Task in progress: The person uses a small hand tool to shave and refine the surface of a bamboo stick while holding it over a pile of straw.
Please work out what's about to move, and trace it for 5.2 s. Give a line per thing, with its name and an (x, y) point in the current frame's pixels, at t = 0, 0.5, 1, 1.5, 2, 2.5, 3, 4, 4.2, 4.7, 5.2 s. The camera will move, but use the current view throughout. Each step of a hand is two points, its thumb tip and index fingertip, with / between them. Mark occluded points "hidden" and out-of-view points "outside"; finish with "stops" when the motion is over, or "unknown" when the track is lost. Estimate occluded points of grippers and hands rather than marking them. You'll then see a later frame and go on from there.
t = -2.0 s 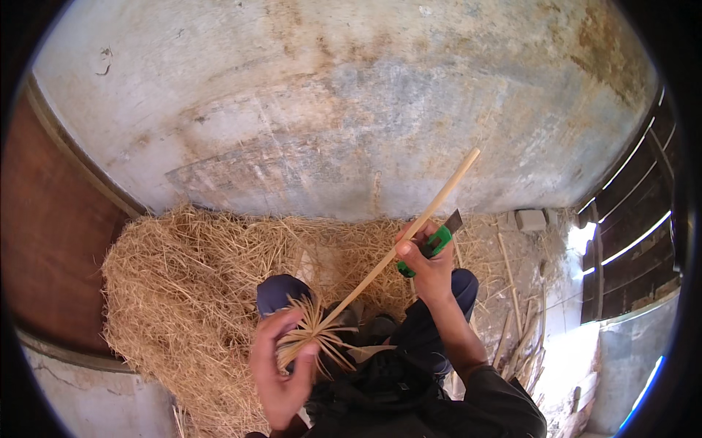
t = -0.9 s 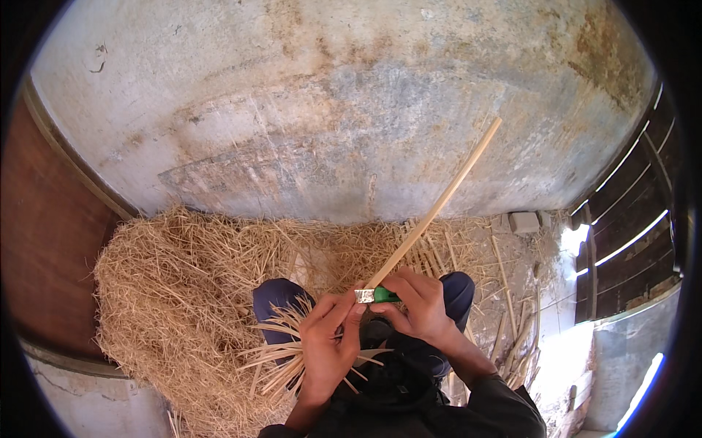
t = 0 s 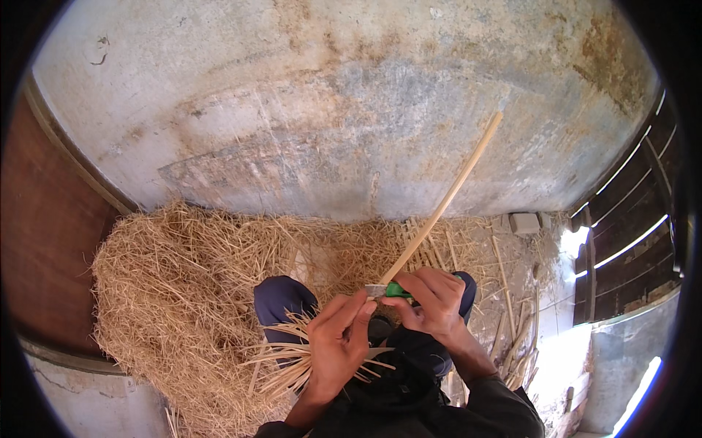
bamboo stick with frayed end: (395, 268) (393, 272) (387, 277) (376, 281) (329, 280) (381, 262) (390, 262) (386, 265) (388, 267) (381, 269) (356, 273)
green utility knife: (395, 290) (399, 287) (450, 239) (463, 217) (509, 180) (399, 284) (389, 285) (386, 288) (390, 287) (405, 274) (429, 260)
left hand: (370, 305)/(365, 291) (367, 308)/(364, 293) (352, 322)/(349, 308) (338, 327)/(336, 315) (305, 323)/(303, 311) (351, 299)/(349, 283) (359, 301)/(356, 282) (356, 301)/(351, 284) (360, 300)/(355, 282) (349, 306)/(343, 290) (331, 308)/(323, 295)
right hand: (381, 298)/(394, 277) (385, 295)/(396, 275) (436, 240)/(445, 229) (455, 216)/(463, 207) (503, 179)/(503, 177) (382, 292)/(395, 275) (378, 291)/(391, 274) (374, 297)/(385, 279) (378, 295)/(390, 277) (399, 274)/(411, 262) (413, 261)/(423, 250)

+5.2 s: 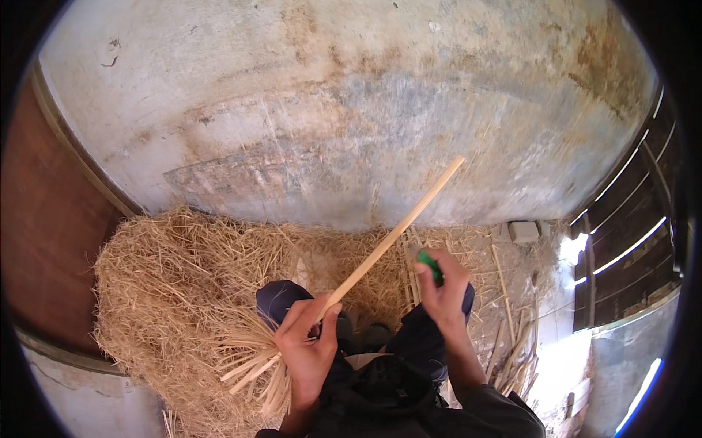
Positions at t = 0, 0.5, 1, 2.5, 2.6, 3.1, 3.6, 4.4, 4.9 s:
bamboo stick with frayed end: (358, 275) (374, 275) (379, 278) (381, 285) (380, 286) (388, 287) (397, 285) (399, 269) (402, 266)
green utility knife: (428, 263) (381, 288) (387, 290) (439, 260) (433, 264) (443, 264) (467, 256) (389, 293) (387, 296)
left hand: (333, 308)/(326, 295) (349, 308)/(344, 294) (350, 311)/(345, 297) (351, 315)/(351, 301) (354, 312)/(353, 299) (364, 309)/(366, 298) (354, 316)/(358, 304) (360, 303)/(359, 285) (359, 301)/(358, 283)
right hand: (413, 264)/(423, 254) (369, 297)/(381, 279) (374, 297)/(388, 280) (405, 260)/(398, 248) (400, 265)/(392, 251) (410, 264)/(404, 252) (442, 246)/(434, 239) (374, 302)/(390, 284) (372, 303)/(387, 285)

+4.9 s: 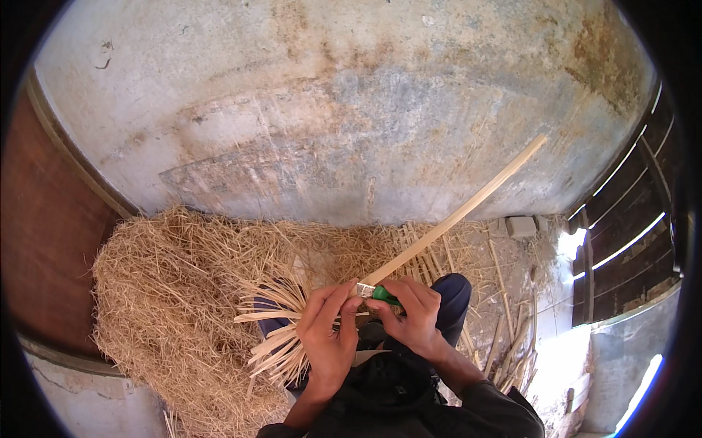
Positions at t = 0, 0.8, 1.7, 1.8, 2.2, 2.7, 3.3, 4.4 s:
bamboo stick with frayed end: (395, 264) (389, 268) (369, 268) (368, 268) (377, 270) (374, 277) (353, 285) (311, 316)
green utility knife: (381, 293) (387, 291) (379, 281) (380, 280) (388, 282) (397, 281) (456, 241) (480, 202)
left hand: (353, 300)/(350, 282) (340, 303)/(339, 288) (326, 303)/(321, 292) (327, 304)/(323, 292) (330, 307)/(327, 296) (330, 310)/(328, 299) (311, 320)/(308, 308) (316, 316)/(315, 305)
right hand: (366, 301)/(380, 282) (382, 291)/(396, 277) (364, 290)/(378, 273) (363, 289)/(379, 273) (371, 289)/(389, 275) (387, 281)/(405, 270) (441, 240)/(452, 232) (475, 195)/(469, 198)

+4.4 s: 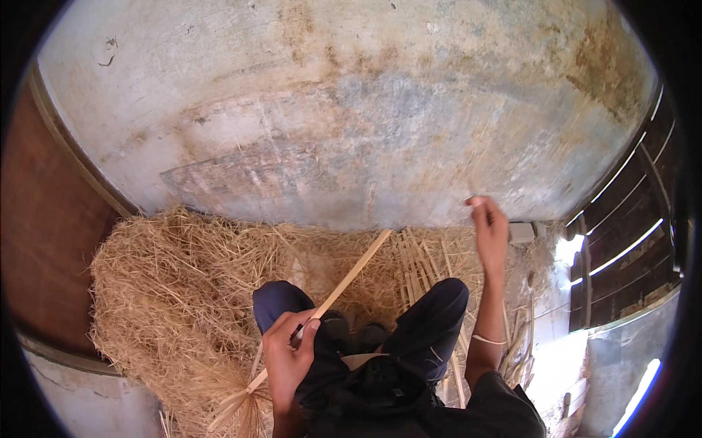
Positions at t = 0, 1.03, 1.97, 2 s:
bamboo stick with frayed end: (311, 320) (348, 310) stops
green utility knife: (480, 208) (397, 286) (421, 253) (420, 251)
left hand: (316, 320)/(315, 309) (362, 306)/(359, 291) (354, 308)/(350, 296) (353, 308)/(349, 296)
right hand: (475, 201)/(470, 204) (383, 295)/(395, 278) (407, 259)/(418, 247) (407, 258)/(418, 246)

